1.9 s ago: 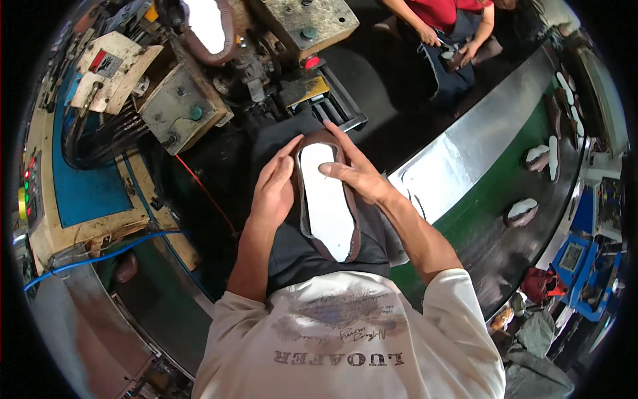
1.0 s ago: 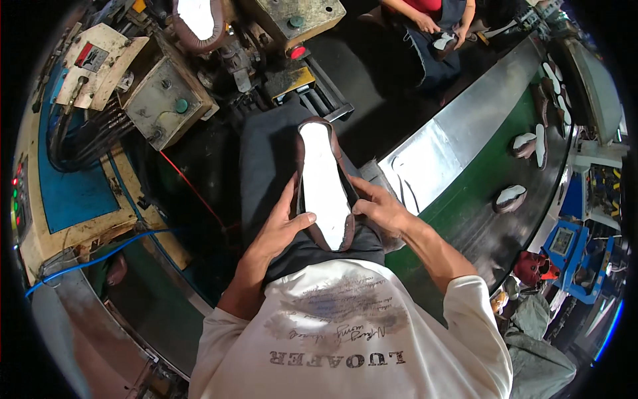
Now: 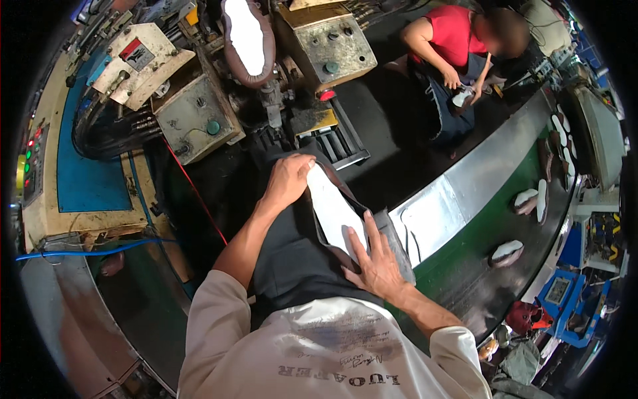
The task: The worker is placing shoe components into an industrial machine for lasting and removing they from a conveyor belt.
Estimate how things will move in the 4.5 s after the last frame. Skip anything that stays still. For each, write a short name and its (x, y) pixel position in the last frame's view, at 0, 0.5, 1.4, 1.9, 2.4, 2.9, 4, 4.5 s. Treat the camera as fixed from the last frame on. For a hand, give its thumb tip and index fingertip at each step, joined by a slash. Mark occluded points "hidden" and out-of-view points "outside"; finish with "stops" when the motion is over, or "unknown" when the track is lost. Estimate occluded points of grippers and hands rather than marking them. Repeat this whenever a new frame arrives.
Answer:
brown loafer with white insole: (246, 40) (246, 40) (177, 165) (214, 207) (236, 213) (249, 160) (277, 203) (281, 230)
brown loafer with white insole: (337, 214) (344, 201) outside (225, 10) (229, 13) outside hidden hidden
left hand: (310, 162)/(312, 157) (301, 144)/(309, 145) (153, 192)/(197, 162) (190, 222)/(222, 207) (221, 225)/(240, 212) (240, 182)/(250, 169) (289, 223)/(261, 186) (285, 248)/(267, 200)
right hand: (350, 268)/(346, 228) (358, 261)/(360, 218) (247, 75)/(256, 29) (245, 78)/(235, 37) (246, 80)/(232, 47) (224, 27)/(215, 1) (266, 182)/(295, 135) (313, 214)/(300, 202)

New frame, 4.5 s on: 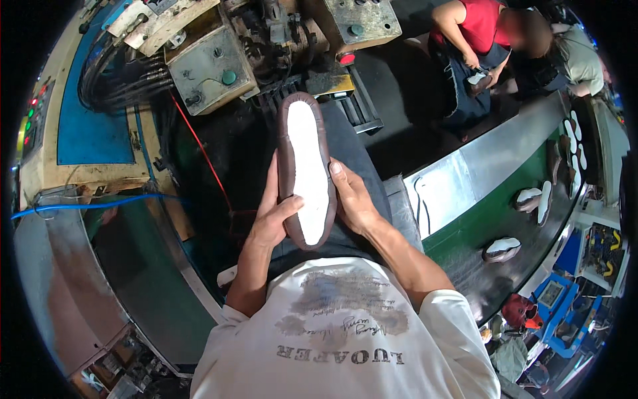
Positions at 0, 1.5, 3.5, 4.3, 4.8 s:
brown loafer with white insole: (306, 170) (113, 220) stops
brown loafer with white insole: (501, 249) (501, 249) (352, 159) (340, 191) (333, 188)
left hand: (301, 198)/(284, 150) (201, 171)/(196, 161) (326, 163)/(327, 137) (325, 143)/(329, 119) (329, 136)/(330, 118)
right hand: (334, 165)/(317, 156) (392, 167)/(389, 160) (353, 170)/(365, 152) (357, 137)/(355, 120) (343, 127)/(344, 119)

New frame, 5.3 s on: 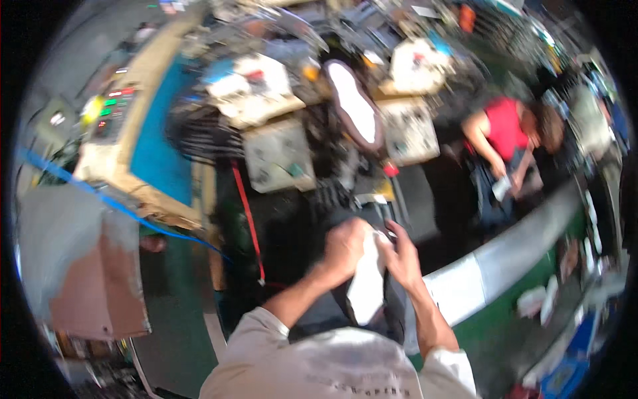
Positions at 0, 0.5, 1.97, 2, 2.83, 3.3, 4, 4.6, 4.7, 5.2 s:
brown loafer with white insole: (354, 104) (354, 104) (354, 104) (354, 104) (354, 104) (354, 104) (284, 215) (301, 243) (305, 241) (326, 216)
brown loafer with white insole: (367, 279) (383, 272) (385, 272) (382, 274) (383, 262) (420, 225) (339, 65) (330, 72) (330, 66) (328, 45)
left hand: (365, 235)/(367, 232) (367, 246)/(365, 230) (364, 285)/(364, 269) (360, 288)/(362, 272) (361, 226)/(364, 222) (334, 122)/(334, 120) (254, 216)/(296, 208) (268, 234)/(311, 232) (277, 229)/(316, 228) (304, 199)/(334, 204)
right hand: (378, 243)/(387, 226) (366, 260)/(384, 233) (377, 290)/(396, 265) (377, 295)/(394, 272) (378, 316)/(370, 295) (410, 287)/(415, 261) (347, 136)/(345, 108) (343, 135)/(338, 105) (340, 126)/(334, 97) (330, 82)/(327, 58)

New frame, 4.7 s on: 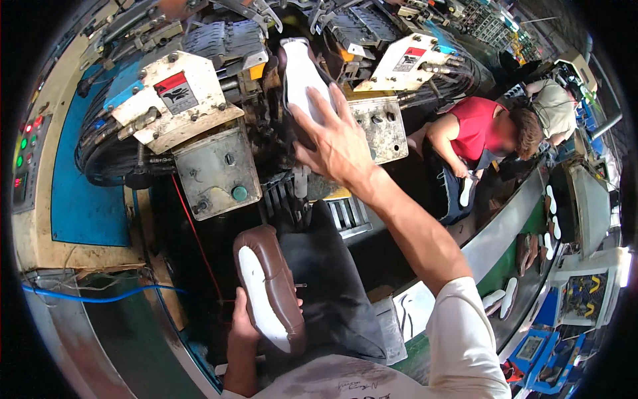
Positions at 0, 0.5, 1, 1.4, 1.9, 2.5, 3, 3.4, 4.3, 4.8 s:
brown loafer with white insole: (267, 291) (287, 259) (277, 248) (299, 271) (318, 290) (323, 291) (324, 291) (325, 290) (314, 308) (336, 303)
brown loafer with white insole: (304, 88) (294, 43) hidden hidden hidden hidden hidden hidden hidden hidden
metal lasting pliers: (406, 314) (406, 314) (406, 314) (406, 314) (406, 314) (414, 309) (344, 319) (340, 317) (374, 303) (381, 315)
left hand: (233, 287)/(277, 274) (258, 242)/(294, 239) (250, 242)/(275, 235) (286, 270)/(295, 253) (311, 307)/(307, 276) (328, 325)/(309, 287) (329, 327)/(311, 286) (327, 326)/(309, 285) (294, 338)/(295, 297) (354, 304)/(345, 264)
right hand: (299, 147)/(292, 107) (287, 82)/(284, 47) (293, 111)/(302, 70) (325, 301)/(322, 270) (362, 306)/(361, 294) (411, 320)/(416, 315) (359, 331)/(363, 327) (348, 325)/(349, 315) (367, 320)/(374, 320) (382, 327)/(386, 332)

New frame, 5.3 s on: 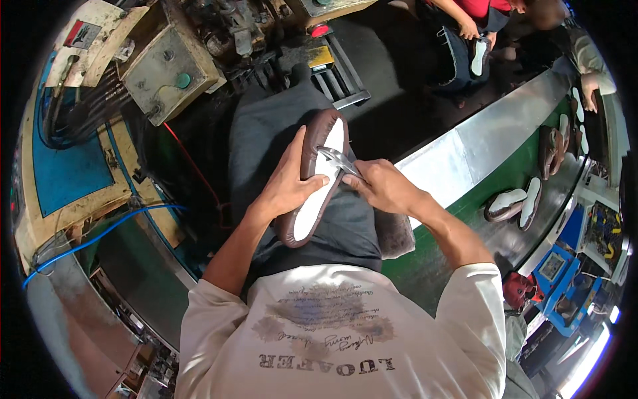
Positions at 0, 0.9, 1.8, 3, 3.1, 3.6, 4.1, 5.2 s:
brown loafer with white insole: (314, 179) (319, 182) (304, 195) (132, 270) (134, 262) stops
brown loafer with white insole: hidden outside outside outside outside outside outside (292, 152)
metal lasting pliers: (343, 164) (353, 163) (368, 134) (351, 157) (354, 158) (355, 155) (366, 164) (307, 179)
left hand: (322, 178)/(301, 128) (329, 141)/(315, 131) (320, 192)/(304, 143) (154, 265)/(138, 261) (156, 265)/(141, 259) (155, 132)/(155, 125) outside (297, 190)/(265, 157)
right hand: (345, 181)/(361, 182) (360, 178)/(376, 179) (353, 164)/(363, 150) (356, 173)/(360, 171) (350, 167)/(355, 170) (349, 163)/(347, 162) (353, 170)/(351, 185) (326, 190)/(335, 179)

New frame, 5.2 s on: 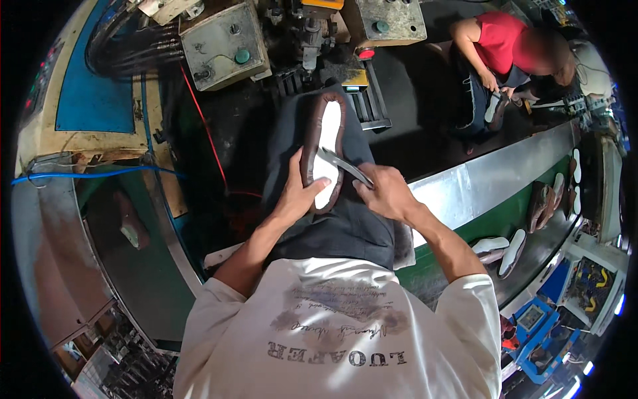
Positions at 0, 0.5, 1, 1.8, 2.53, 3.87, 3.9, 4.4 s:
brown loafer with white insole: (325, 150) (314, 150) (300, 150) (356, 186) (331, 165) (211, 205) (200, 208) (130, 205)
metal lasting pliers: (347, 168) (352, 173) (421, 194) (426, 205) (431, 215) (431, 215) (431, 215) hidden
left hand: (325, 183)/(301, 146) (320, 189)/(302, 145) (290, 176)/(314, 163) (325, 231)/(335, 197) (316, 219)/(335, 163) (211, 226)/(209, 200) (202, 226)/(195, 203) (158, 226)/(143, 207)
right hand: (355, 185)/(365, 178) (368, 186)/(371, 175) (416, 206)/(424, 203) (409, 175)/(372, 133) (343, 161)/(367, 120) (273, 212)/(269, 191) (279, 207)/(275, 189) (359, 160)/(357, 157)

